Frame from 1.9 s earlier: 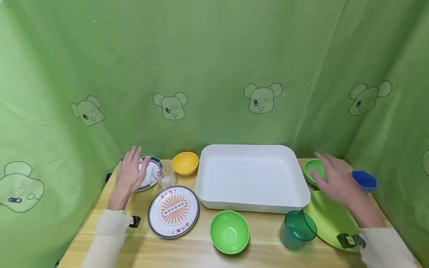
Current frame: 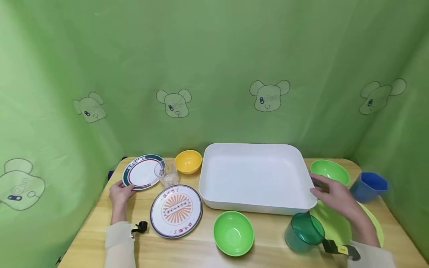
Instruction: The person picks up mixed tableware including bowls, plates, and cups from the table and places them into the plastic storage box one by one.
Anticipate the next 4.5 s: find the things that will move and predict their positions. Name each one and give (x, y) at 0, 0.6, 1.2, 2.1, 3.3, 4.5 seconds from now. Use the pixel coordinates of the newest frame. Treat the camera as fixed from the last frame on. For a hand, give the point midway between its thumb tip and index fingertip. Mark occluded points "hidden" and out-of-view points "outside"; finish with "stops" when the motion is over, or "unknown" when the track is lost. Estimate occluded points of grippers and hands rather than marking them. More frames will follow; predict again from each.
white plate with teal and red rim: (143, 172) (136, 173) (128, 160) (136, 155) (166, 154) (197, 151)
left hand: (141, 183) (132, 185) (123, 174) (130, 166) (157, 161) (186, 153)

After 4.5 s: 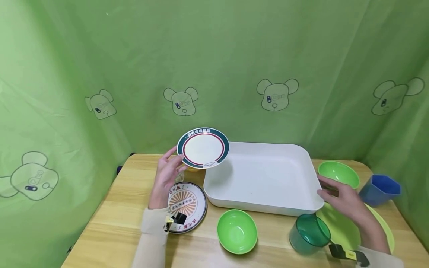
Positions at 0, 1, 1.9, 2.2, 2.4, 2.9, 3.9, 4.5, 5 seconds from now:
white plate with teal and red rim: (203, 148) (217, 147) (227, 150) (231, 152) (232, 153) (231, 156) (242, 159) (238, 164) (237, 168)
left hand: (192, 151) (206, 149) (214, 151) (217, 151) (219, 152) (219, 154) (215, 163) (220, 172) (220, 172)
right hand: (324, 183) (326, 184) (292, 150) (274, 147) (270, 148) (266, 150) (275, 155) (272, 161) (270, 166)

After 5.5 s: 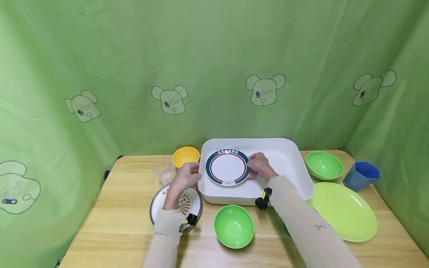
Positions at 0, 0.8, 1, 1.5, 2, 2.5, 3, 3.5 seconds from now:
right hand: (260, 163) (258, 163) (258, 162) (258, 153) (268, 147) (283, 149) (311, 156) (333, 161)

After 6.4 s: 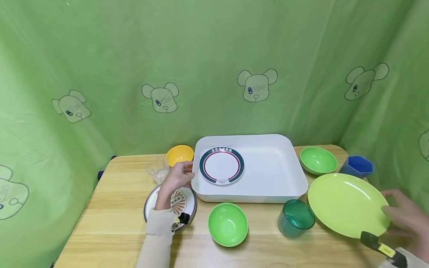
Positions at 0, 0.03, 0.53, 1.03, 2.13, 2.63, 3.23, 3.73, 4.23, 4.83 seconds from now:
lime green plate: hidden hidden hidden (348, 169) (316, 151) (307, 148) (288, 145) (268, 145) (250, 144) (243, 145)

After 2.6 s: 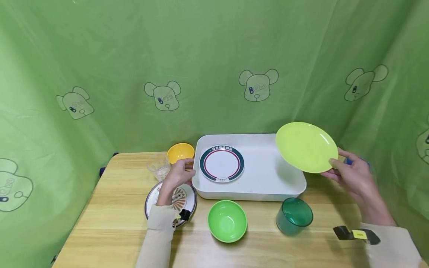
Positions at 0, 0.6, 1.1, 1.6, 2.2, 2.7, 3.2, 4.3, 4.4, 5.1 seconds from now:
lime green plate: (306, 147) (287, 144) (268, 144) (251, 142) (244, 144) (241, 144) (238, 146) (232, 150) (231, 151) (224, 159)
left hand: (207, 165) (207, 166) (206, 166) (207, 165) (207, 166) (213, 150) (225, 143) (219, 147) (219, 148) (215, 152)
right hand: (339, 153) (322, 147) (302, 142) (286, 140) (277, 141) (274, 141) (271, 142) (272, 145) (275, 145) (306, 154)

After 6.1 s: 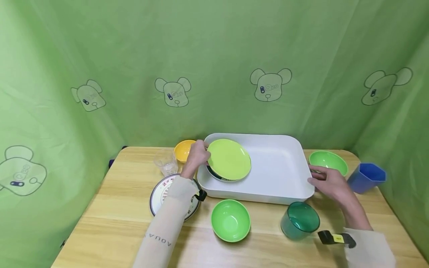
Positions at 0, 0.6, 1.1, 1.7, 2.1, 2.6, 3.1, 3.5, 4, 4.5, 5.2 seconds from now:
left hand: (219, 154) (220, 151) (220, 151) (222, 154) (223, 155) (226, 149) (214, 150) (193, 155) (175, 166) (172, 176) (173, 184)

